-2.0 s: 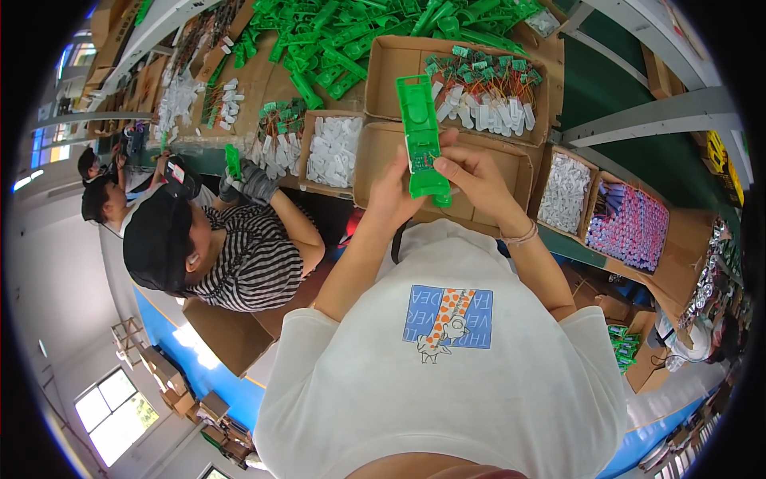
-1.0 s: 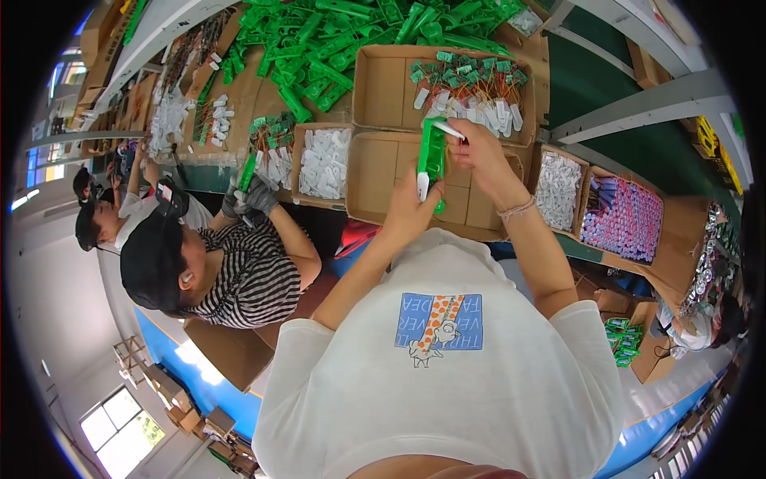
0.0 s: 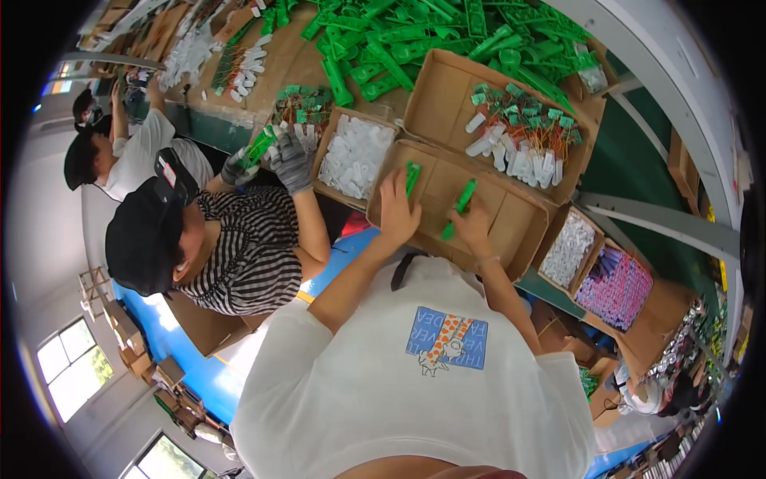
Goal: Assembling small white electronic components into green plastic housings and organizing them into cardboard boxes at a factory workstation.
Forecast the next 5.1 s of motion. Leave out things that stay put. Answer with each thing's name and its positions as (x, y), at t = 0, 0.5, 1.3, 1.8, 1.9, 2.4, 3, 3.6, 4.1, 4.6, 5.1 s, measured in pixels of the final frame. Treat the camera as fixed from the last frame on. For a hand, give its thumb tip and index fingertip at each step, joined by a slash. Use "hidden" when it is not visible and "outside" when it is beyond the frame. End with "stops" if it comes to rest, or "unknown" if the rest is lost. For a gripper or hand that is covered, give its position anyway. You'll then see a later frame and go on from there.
green plastic housing: (458, 210) (411, 193) (430, 200) (446, 207) stops
green plastic housing: hidden (357, 50) (412, 275) (453, 278) (465, 279) (473, 212) (472, 209) (433, 195) (417, 190) (471, 160) (452, 187)
white oval plastic cover: hidden hidden (385, 134) (522, 251) (526, 244) (505, 250) (477, 224) (429, 205) (444, 202) (463, 198) (455, 223)
circuit board with wired white module: hidden hidden hidden hidden hidden hidden hidden hidden (519, 105) (499, 198) (494, 209)
left hand: (410, 195)/(396, 168) (373, 63)/(365, 65) (400, 252)/(394, 257) (448, 271)/(466, 242) (465, 274)/(488, 242) (478, 211)/(481, 215) (471, 201)/(480, 203) (427, 190)/(450, 201) (418, 185)/(435, 180) (492, 200)/(480, 170) (487, 216)/(481, 197)
right hand: (458, 208)/(472, 196) (427, 176)/(424, 168) (389, 128)/(387, 125) (513, 239)/(507, 233) (520, 239)/(510, 236) (504, 246)/(501, 226) (486, 223)/(481, 220) (465, 157)/(468, 157) (520, 107)/(519, 104) (508, 201)/(502, 195) (499, 213)/(503, 225)

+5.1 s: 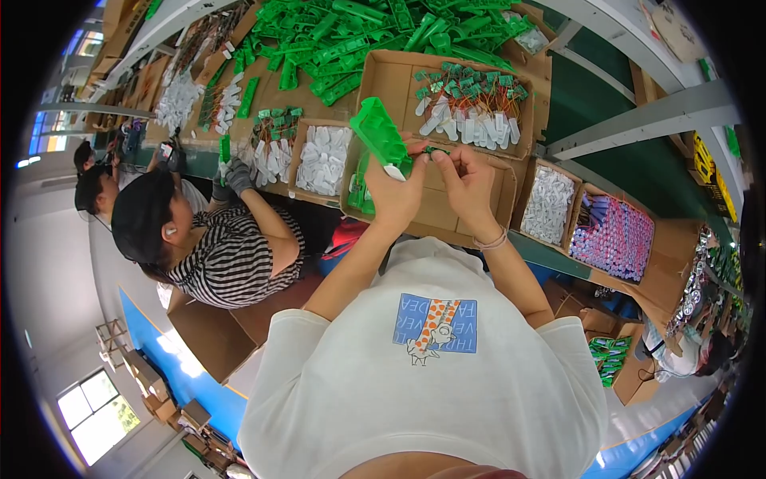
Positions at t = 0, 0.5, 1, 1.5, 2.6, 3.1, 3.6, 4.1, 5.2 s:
green plastic housing: (383, 139) (412, 143) (420, 135) (414, 133) (416, 144) (427, 145) (406, 137) (421, 144) (409, 186)
white oval plastic cover: (394, 171) (398, 155) (405, 154) (397, 151) hidden (408, 158) (392, 149) (411, 169) hidden
circuit board with wired white module: (430, 152) (418, 161) (415, 162) (409, 160) (409, 166) (420, 168) (404, 154) hidden hidden
left hand: (423, 160)/(411, 141) (392, 147)/(415, 141) (399, 150)/(423, 137) (390, 146)/(400, 126) (406, 167)/(408, 143) (401, 149)/(428, 143) (387, 145)/(402, 139) (425, 173)/(417, 160) (338, 91)/(334, 87)
right hand: (435, 155)/(446, 169) (429, 164)/(434, 169) (418, 171)/(429, 173) (414, 162)/(425, 178) (413, 179)/(413, 173) (424, 174)/(422, 175) (496, 131)/(461, 122) (448, 115)/(455, 135) (397, 157)/(402, 155)

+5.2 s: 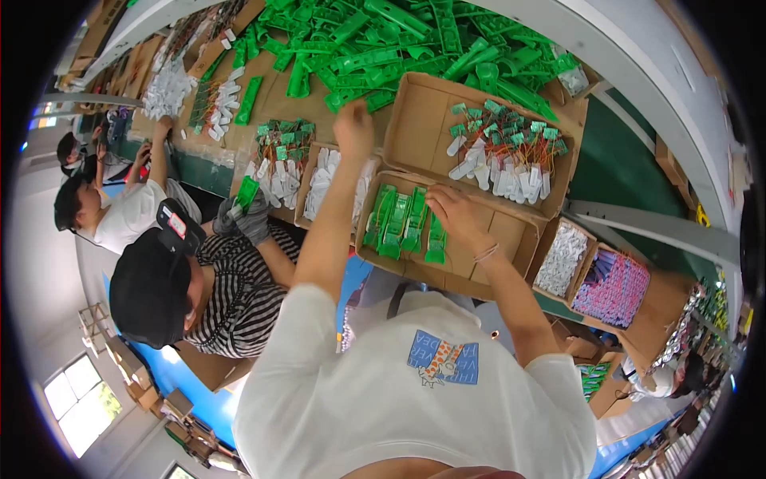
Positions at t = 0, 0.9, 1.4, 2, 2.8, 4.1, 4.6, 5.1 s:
green plastic housing: hidden (352, 210) (420, 221) (405, 223) (449, 173) (425, 208) (477, 210) (479, 220)
white oval plastic cover: hidden (380, 214) (425, 234) (433, 227) (449, 211) (427, 240) (456, 234) (457, 242)
circuit board with wired white module: hidden hidden hidden hidden (510, 186) (485, 234) (472, 251) (469, 252)
left hand: (367, 110)/(361, 102) (357, 209)/(365, 214) (407, 216)/(434, 222) (388, 219)/(417, 212) (489, 212)/(467, 182) (477, 240)/(455, 217) (452, 233)/(480, 213) (453, 246)/(463, 211)
right hand: (431, 205)/(434, 199) (383, 209)/(394, 206) (428, 240)/(435, 248) (473, 105)/(473, 94) (523, 191)/(519, 183) (489, 238)/(491, 242) (477, 273)/(489, 273) (476, 256)/(483, 267)

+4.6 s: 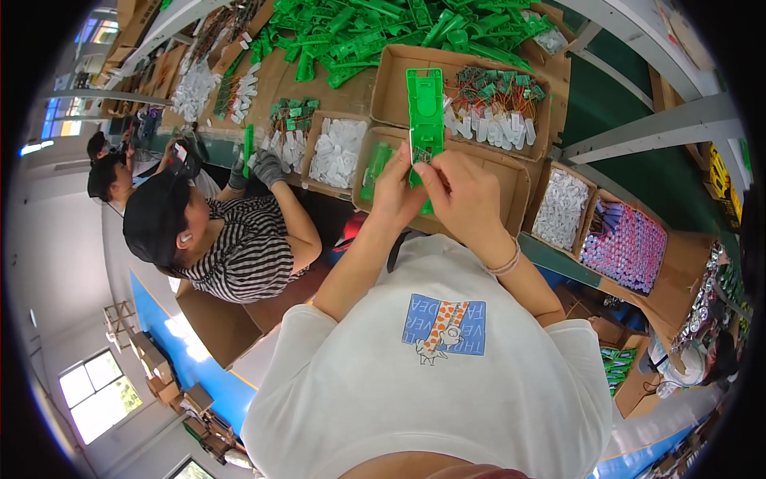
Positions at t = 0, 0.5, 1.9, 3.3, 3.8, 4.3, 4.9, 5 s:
green plastic housing: (425, 122) (425, 127) (441, 144) (434, 150) (455, 195) (473, 199) (451, 198) (451, 198)
green plastic housing: hidden hidden hidden hidden hidden hidden (323, 74) (306, 95)
white oval plastic cover: (410, 146) (409, 150) (422, 160) (421, 175) (435, 209) (460, 204) hidden hidden
circuit board with wired white module: (423, 154) (422, 159) (434, 169) hidden hidden hidden hidden hidden
left hand: (403, 142)/(432, 128) (401, 147)/(414, 126) (416, 150)/(442, 146) (437, 180)/(428, 160) (446, 212)/(443, 196) (447, 175)/(448, 155) (315, 76)/(323, 72) (300, 96)/(311, 90)
right hand: (424, 167)/(440, 170) (429, 161)/(444, 178) (439, 179)/(432, 172) (467, 114)/(458, 149) (466, 146)/(458, 176) (486, 149)/(480, 165) (351, 130)/(352, 129) (350, 137)/(351, 136)

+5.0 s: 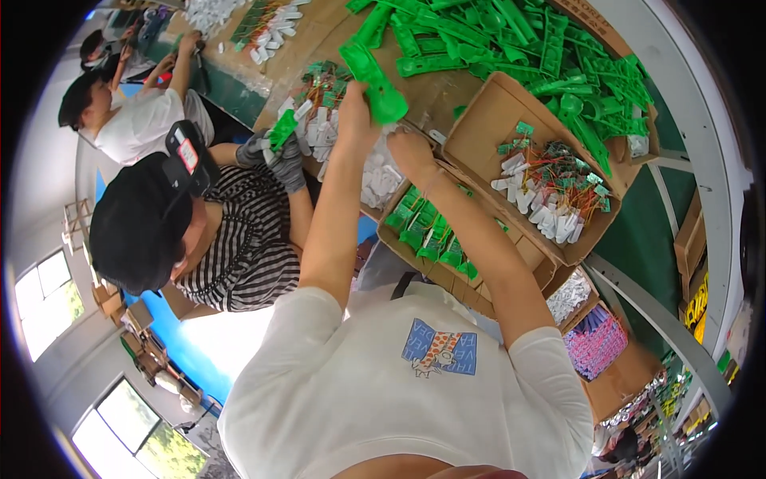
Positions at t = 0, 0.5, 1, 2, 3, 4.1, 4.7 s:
green plastic housing: (372, 81) (407, 191) (468, 214) (459, 213) (436, 192) (506, 235) (489, 246)
white oval plastic cover: hidden (447, 186) (491, 266) (458, 234) (431, 204) (493, 266) (477, 279)
circuit board with wired white module: hidden hidden hidden hidden hidden (539, 288) (511, 284)
left hand: (365, 81)/(380, 76) (395, 185)/(423, 188) (484, 247)/(480, 229) (454, 216)/(465, 230) (428, 190)/(449, 192) (523, 280)/(516, 250) (502, 285)/(490, 262)
right hand: (398, 144)/(398, 142) (454, 176)/(441, 179) (493, 275)/(491, 262) (466, 240)/(463, 238) (497, 140)/(497, 147) (544, 295)/(541, 295) (515, 293)/(519, 292)

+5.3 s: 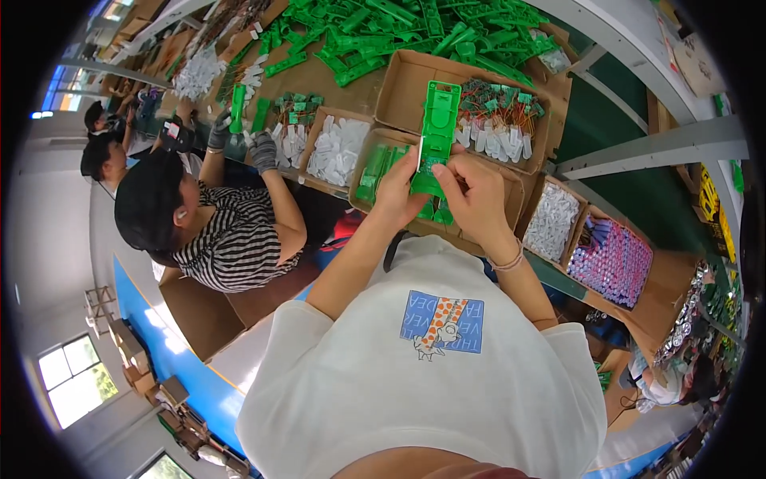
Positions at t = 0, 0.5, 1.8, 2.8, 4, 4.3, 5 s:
green plastic housing: (436, 137) (437, 129) (430, 132) (429, 139) (446, 159) (444, 166) (432, 143)
white oval plastic cover: (419, 153) (421, 148) (414, 152) (419, 155) (434, 186) (426, 189) (418, 155)
left hand: (415, 146)/(449, 140) (413, 141)/(432, 117) (433, 161)/(438, 141) (433, 169)/(435, 141) (444, 194)/(437, 164) (436, 200)/(437, 174) (409, 147)/(440, 146)
right hand: (437, 170)/(449, 180) (438, 165)/(449, 177) (436, 173)/(438, 169) (488, 123)/(482, 116) (471, 104)/(473, 109) (452, 108)/(446, 145) (439, 167)/(450, 153)

